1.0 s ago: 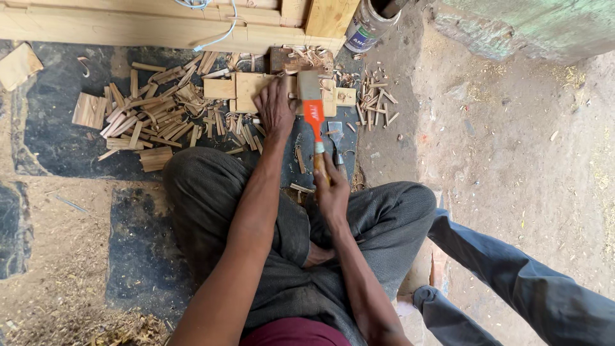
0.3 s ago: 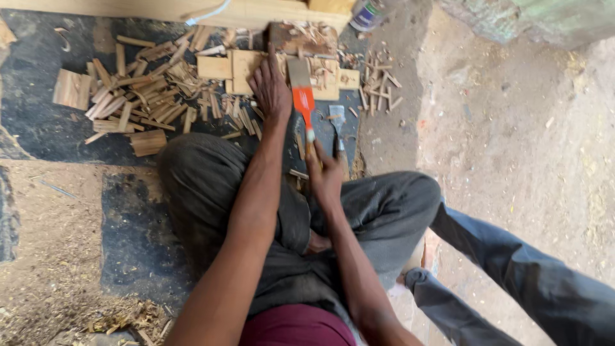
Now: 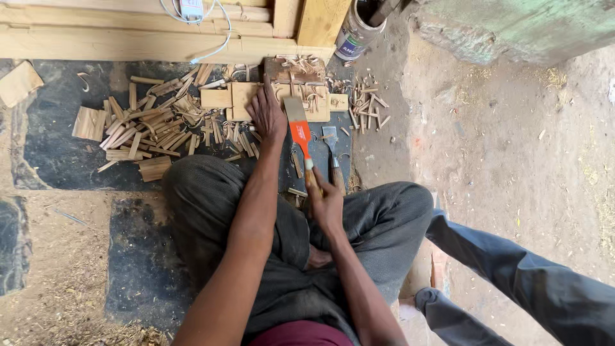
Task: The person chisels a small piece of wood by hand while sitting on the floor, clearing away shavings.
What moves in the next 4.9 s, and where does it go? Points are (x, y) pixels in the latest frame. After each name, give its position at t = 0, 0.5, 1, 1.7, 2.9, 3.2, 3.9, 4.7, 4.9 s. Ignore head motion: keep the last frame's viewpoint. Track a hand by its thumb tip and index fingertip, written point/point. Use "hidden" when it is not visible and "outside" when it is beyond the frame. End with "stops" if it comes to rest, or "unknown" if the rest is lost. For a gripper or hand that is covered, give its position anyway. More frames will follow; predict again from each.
wide orange chisel with wooden handle: (305, 147) (343, 136) (303, 144) (309, 134) (306, 143) (315, 138) (314, 154) (289, 192) (290, 197)
small thin wooden stick: hidden hidden hidden hidden hidden hidden (144, 87) (298, 119) (299, 126)
left hand: (277, 98)/(261, 68) (297, 105)/(294, 90) (275, 102)/(271, 72) (292, 107)/(278, 76) (204, 100)/(215, 94) (124, 132)/(123, 128) (159, 109)/(151, 107) (301, 124)/(295, 116) (303, 130)/(297, 124)
right hand: (310, 174)/(317, 159) (333, 182)/(343, 165) (311, 182)/(316, 167) (314, 177)/(322, 160) (292, 175)/(305, 166) (301, 171)/(306, 164) (301, 193)/(305, 189) (274, 224)/(283, 221) (275, 228)/(285, 223)

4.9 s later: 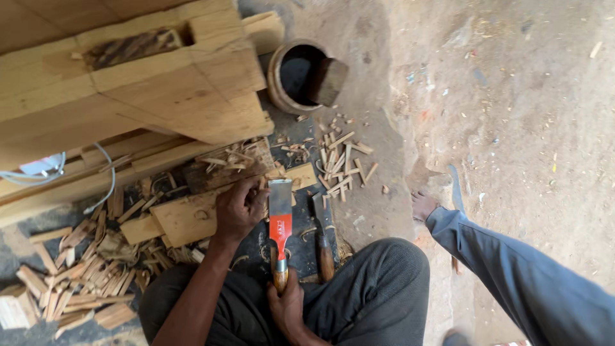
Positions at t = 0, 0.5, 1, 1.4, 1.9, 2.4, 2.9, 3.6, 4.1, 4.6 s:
wide orange chisel with wooden handle: (281, 238) (288, 238) (287, 236) (288, 236) (290, 232) (286, 227) (285, 214) (288, 195) (288, 195) (295, 191)
small thin wooden stick: (261, 185) (264, 179) (266, 178) (266, 178) (268, 175) (268, 171) (268, 163) (241, 150) (193, 169) (214, 146)
left hand: (268, 190)/(258, 181) (273, 188)/(262, 178) (270, 185)/(261, 175) (271, 185)/(263, 174) (270, 183)/(264, 172) (271, 178)/(263, 168) (272, 168)/(264, 157) (249, 157)/(252, 150) (188, 160)/(191, 142) (222, 143)/(220, 133)
right hand: (271, 282)/(281, 272) (275, 279)/(285, 270) (275, 278)/(285, 269) (276, 278)/(286, 267) (279, 275)/(289, 260) (276, 269)/(288, 251) (274, 256)/(290, 237) (275, 240)/(288, 227) (274, 238)/(279, 228) (284, 239)/(288, 227)

